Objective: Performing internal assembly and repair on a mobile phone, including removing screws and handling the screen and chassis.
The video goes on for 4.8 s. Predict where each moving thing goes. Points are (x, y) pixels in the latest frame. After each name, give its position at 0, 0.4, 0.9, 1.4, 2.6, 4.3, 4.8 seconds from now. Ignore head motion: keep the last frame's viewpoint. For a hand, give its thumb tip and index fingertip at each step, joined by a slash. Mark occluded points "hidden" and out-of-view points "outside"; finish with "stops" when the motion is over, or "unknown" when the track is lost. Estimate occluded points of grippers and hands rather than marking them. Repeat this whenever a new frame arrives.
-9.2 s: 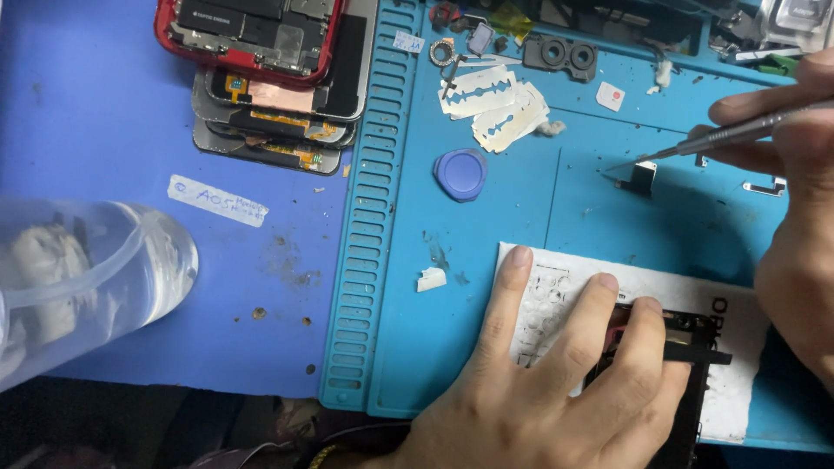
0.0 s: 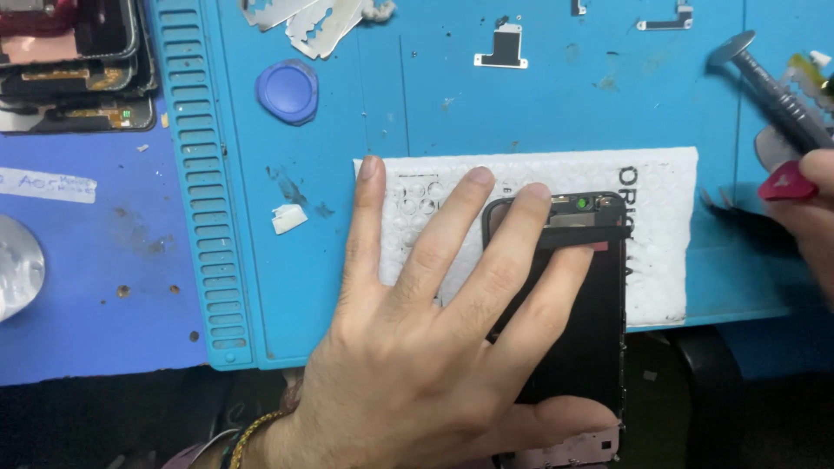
black phone screen assembly: (567, 332) (599, 356) (607, 371) (590, 363) (569, 355) (569, 366) (545, 367)
silver screwdriver with red cap: (801, 184) outside outside outside outside hidden hidden
dark screwdriver with grey cap: (779, 102) (779, 102) (782, 93) outside (778, 238) (769, 239) (722, 133)
left hand: (622, 435)/(576, 250) (662, 444)/(597, 272) (666, 452)/(607, 275) (659, 453)/(595, 268) (616, 459)/(578, 256) outside/(572, 265) outside/(565, 257)
right hand: (767, 198)/(783, 171) (815, 233)/(833, 189) (790, 96)/(820, 56) outside (812, 269)/(767, 250) (829, 220)/(769, 225) unknown

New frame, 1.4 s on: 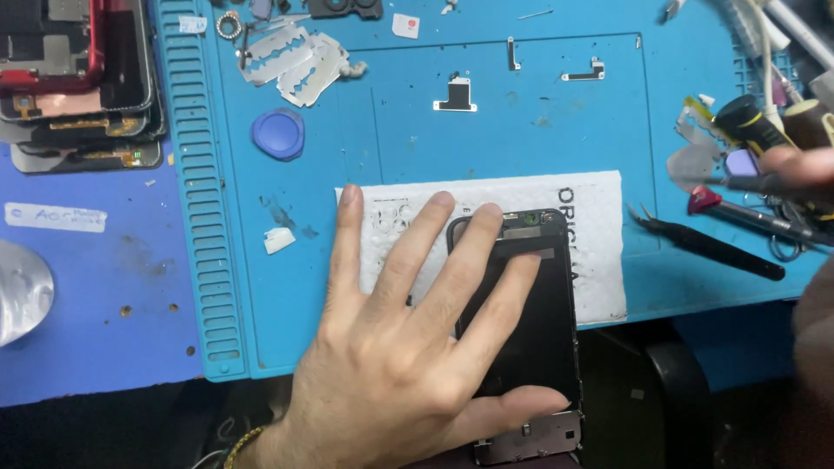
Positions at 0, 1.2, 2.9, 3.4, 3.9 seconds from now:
black phone screen assembly: (524, 339) (502, 329) (503, 339) (481, 339) (468, 342)
dark screwdriver with grey cap: (769, 185) (691, 238) (679, 239) (622, 152) (542, 30)
left hand: (577, 405)/(527, 261) (531, 399)/(512, 252) (536, 411)/(508, 260) (507, 427)/(499, 251) (466, 426)/(492, 262)
right hand: (795, 179)/(768, 146) (718, 262)/(684, 249) (718, 219)/(679, 227) unknown

